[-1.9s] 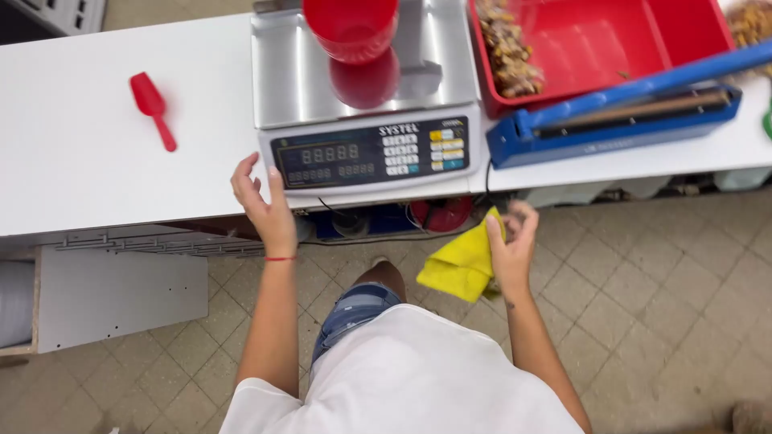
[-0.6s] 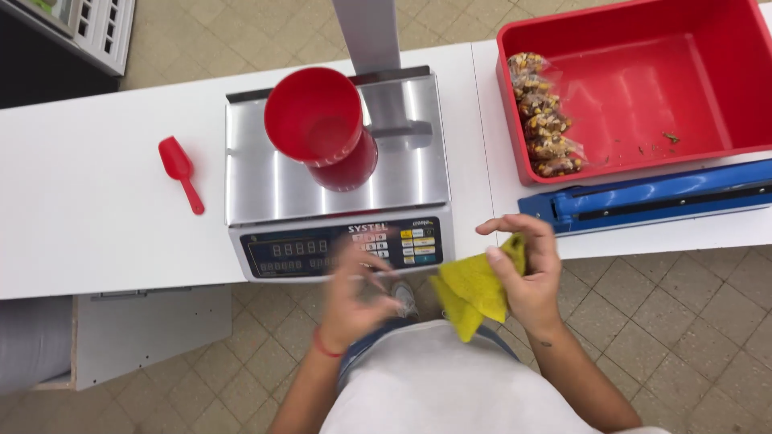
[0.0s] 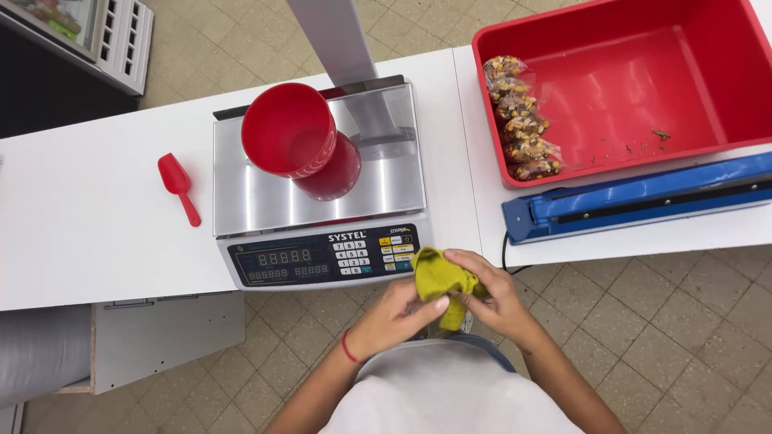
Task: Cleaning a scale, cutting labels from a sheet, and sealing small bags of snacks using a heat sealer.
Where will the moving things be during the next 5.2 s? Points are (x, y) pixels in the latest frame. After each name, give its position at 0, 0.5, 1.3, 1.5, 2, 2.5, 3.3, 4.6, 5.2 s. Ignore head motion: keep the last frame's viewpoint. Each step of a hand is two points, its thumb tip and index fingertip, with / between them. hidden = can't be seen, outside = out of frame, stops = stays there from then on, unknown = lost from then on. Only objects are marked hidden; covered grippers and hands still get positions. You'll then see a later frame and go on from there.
yellow cleaning cloth: (444, 281) (440, 43) (425, 88) (415, 83) (429, 96) (436, 96) (436, 222) (242, 291) (375, 308)
Systel digital scale: (323, 199) (323, 199) (323, 199) (323, 199) (323, 199) (323, 199) (323, 199) (323, 199) (341, 182)
left hand: (451, 298)/(455, 299) (200, 252)/(201, 237) (194, 240)/(216, 227) (195, 237)/(218, 227) (193, 242)/(215, 227) (196, 242)/(218, 222) (196, 262)/(213, 231) (150, 269)/(201, 241) (197, 244)/(215, 219)
right hand: (450, 292)/(447, 254) (447, 36)/outside (412, 65)/(410, 71) (417, 65)/(409, 71) (437, 91)/(424, 86) (433, 126)/(433, 106) (438, 238)/(438, 210) (232, 327)/(222, 313) (394, 273)/(413, 253)

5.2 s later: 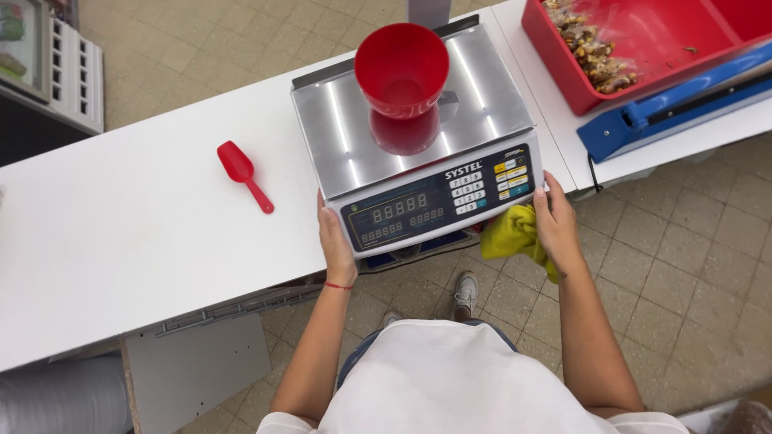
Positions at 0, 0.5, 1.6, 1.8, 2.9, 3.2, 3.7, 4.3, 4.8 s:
yellow cleaning cloth: (516, 235) (537, 216) (492, 184) (488, 161) (439, 137) (352, 178) (497, 116) (333, 167) (486, 32)
steel weighing tray: (413, 108) (413, 108) (345, 147) (295, 186) (161, 170) (158, 169) (155, 169) (157, 155) (155, 173)
red plastic cup: (402, 70) (402, 70) (328, 111) (264, 160) (106, 148) (102, 148) (98, 146) (99, 129) (98, 147)
left hand: (319, 211)/(317, 191) (300, 188)/(301, 172) (235, 203)/(217, 174) (175, 251)/(157, 224) (83, 234)/(64, 224) (77, 239)/(61, 229) (75, 244)/(56, 234) (87, 224)/(66, 208) (87, 242)/(65, 239)
right hand: (540, 189)/(542, 173) (558, 167)/(563, 149) (465, 124)/(465, 101) (507, 105)/(503, 77) (418, 154)/(422, 153) (318, 187)/(329, 178) (494, 121)/(505, 105) (308, 196)/(301, 171) (464, 39)/(469, 29)

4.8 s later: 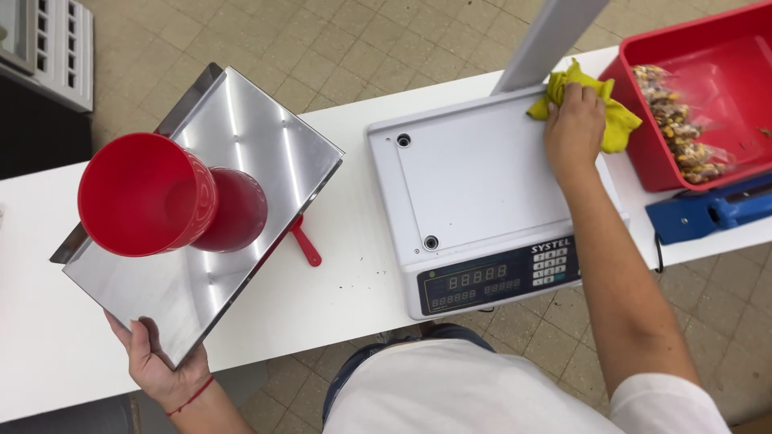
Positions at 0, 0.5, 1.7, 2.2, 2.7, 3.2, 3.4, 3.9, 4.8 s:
yellow cleaning cloth: (585, 105) (423, 124) (600, 197) (383, 248) (565, 107) (478, 131) (398, 148) (532, 122) (433, 242)
steel weighing tray: (201, 217) (188, 226) (194, 223) (211, 205) (208, 211) (201, 221) (201, 226) (189, 239) (197, 232)
red plastic cup: (147, 194) (134, 207) (136, 201) (152, 184) (150, 186) (148, 193) (145, 198) (140, 211) (145, 203)
left hand: (139, 317)/(108, 304) (123, 335)/(95, 320) (125, 334)/(92, 327) (137, 316)/(107, 299) (141, 321)/(109, 303) (136, 330)/(102, 318) (131, 336)/(101, 317) (120, 349)/(84, 336) (122, 340)/(91, 324)
right hand: (556, 106)/(565, 98) (402, 146)/(390, 126) (573, 232)/(581, 210) (377, 292)/(359, 286) (584, 101)/(584, 83) (430, 125)/(429, 111) (353, 163)/(351, 154) (581, 127)/(568, 105) (479, 221)/(458, 210)

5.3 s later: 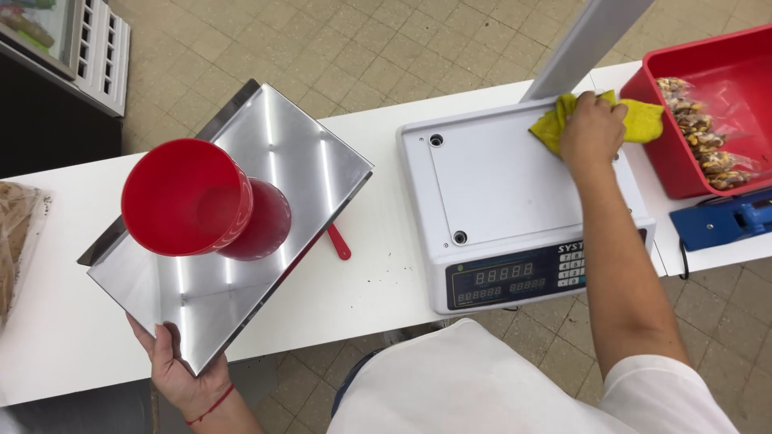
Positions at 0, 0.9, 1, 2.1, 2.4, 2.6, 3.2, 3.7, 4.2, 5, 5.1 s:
yellow cleaning cloth: (597, 121) (456, 232) (444, 234) (468, 244) (371, 284) (336, 297) (342, 288) (347, 280) stops
steel weighing tray: (229, 227) (225, 245) (231, 240) (272, 209) (277, 206) (294, 205) (468, 206) (517, 183) (519, 176) (518, 173) (526, 171)
red plastic cup: (187, 198) (183, 209) (184, 207) (219, 176) (215, 162) (238, 159) (466, 166) (540, 145) (533, 142) stops
left hand: (162, 324)/(129, 308) (152, 344)/(116, 322) (156, 346)/(122, 322) (184, 312)/(150, 290) (178, 313)/(144, 286) (192, 310)/(157, 277) (358, 253)/(331, 211) (439, 212)/(410, 184) (435, 196)/(412, 179) (441, 200)/(410, 178) (428, 206)/(402, 182)
right hand: (581, 117)/(587, 107) (456, 242)/(434, 225) (429, 250)/(415, 236) (450, 258)/(446, 230) (369, 303)/(350, 295) (376, 283)/(357, 269) (627, 198)/(620, 173) (655, 180)/(652, 153) (649, 169)/(643, 149) (642, 172)/(639, 145) (666, 168)/(678, 145)

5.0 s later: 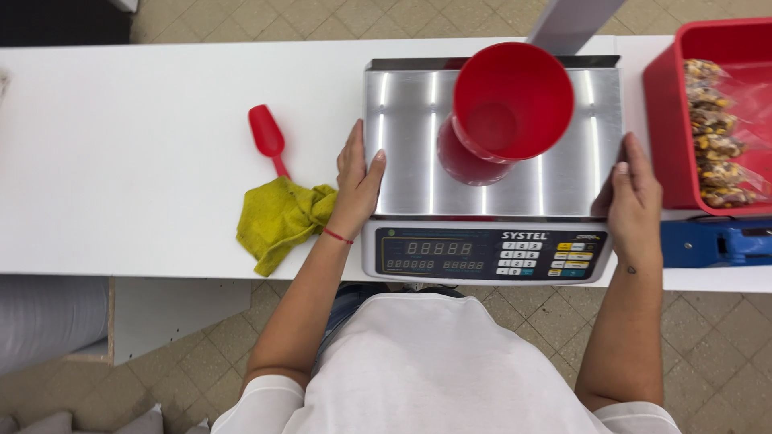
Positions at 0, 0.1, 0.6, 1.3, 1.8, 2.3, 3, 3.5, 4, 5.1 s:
yellow cleaning cloth: (282, 221) (282, 221) (290, 217) (327, 67) (307, 141) (369, 399) (292, 352) (273, 210) (46, 209) (337, 422)
red plastic cup: (511, 104) (496, 113) stops
small red scoop: (269, 137) (269, 137) (265, 139) (177, 182) (177, 179) (169, 227) (66, 340) outside outside (294, 236)
left hand: (380, 153)/(358, 123) (364, 157)/(345, 125) (276, 165)/(269, 174) (183, 206)/(171, 223) (177, 204)/(178, 212) (167, 259)/(169, 264) (78, 367)/(77, 378) outside outside (282, 268)/(275, 264)
right hand: (621, 166)/(630, 134) (641, 165)/(665, 139) (267, 261)/(249, 235) (275, 67)/(289, 32) (269, 163)/(273, 135) (353, 374)/(352, 367) (313, 321)/(318, 305) (234, 179)/(266, 152) outside (350, 426)/(356, 411)

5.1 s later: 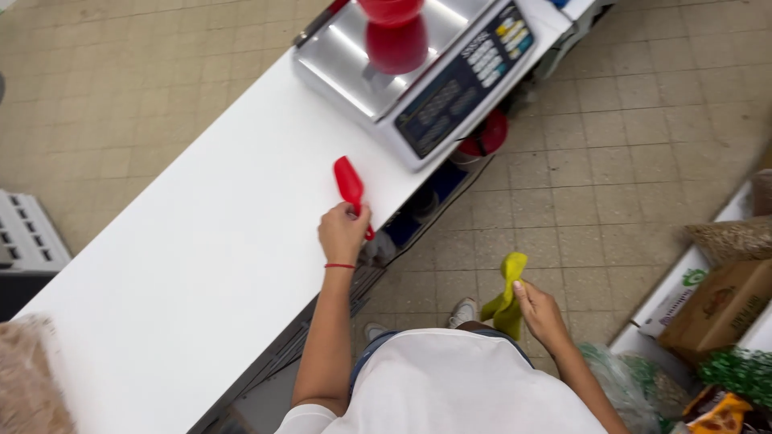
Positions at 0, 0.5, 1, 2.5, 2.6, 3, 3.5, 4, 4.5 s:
yellow cleaning cloth: (508, 298) (513, 214) (610, 56) outside outside hidden hidden hidden hidden
left hand: (365, 207)/(358, 217) (513, 229)/(473, 177) (594, 88)/(590, 49) outside outside outside outside outside outside
right hand: (519, 286)/(512, 283) (532, 175)/(500, 193) (603, 52)/(603, 51) unknown

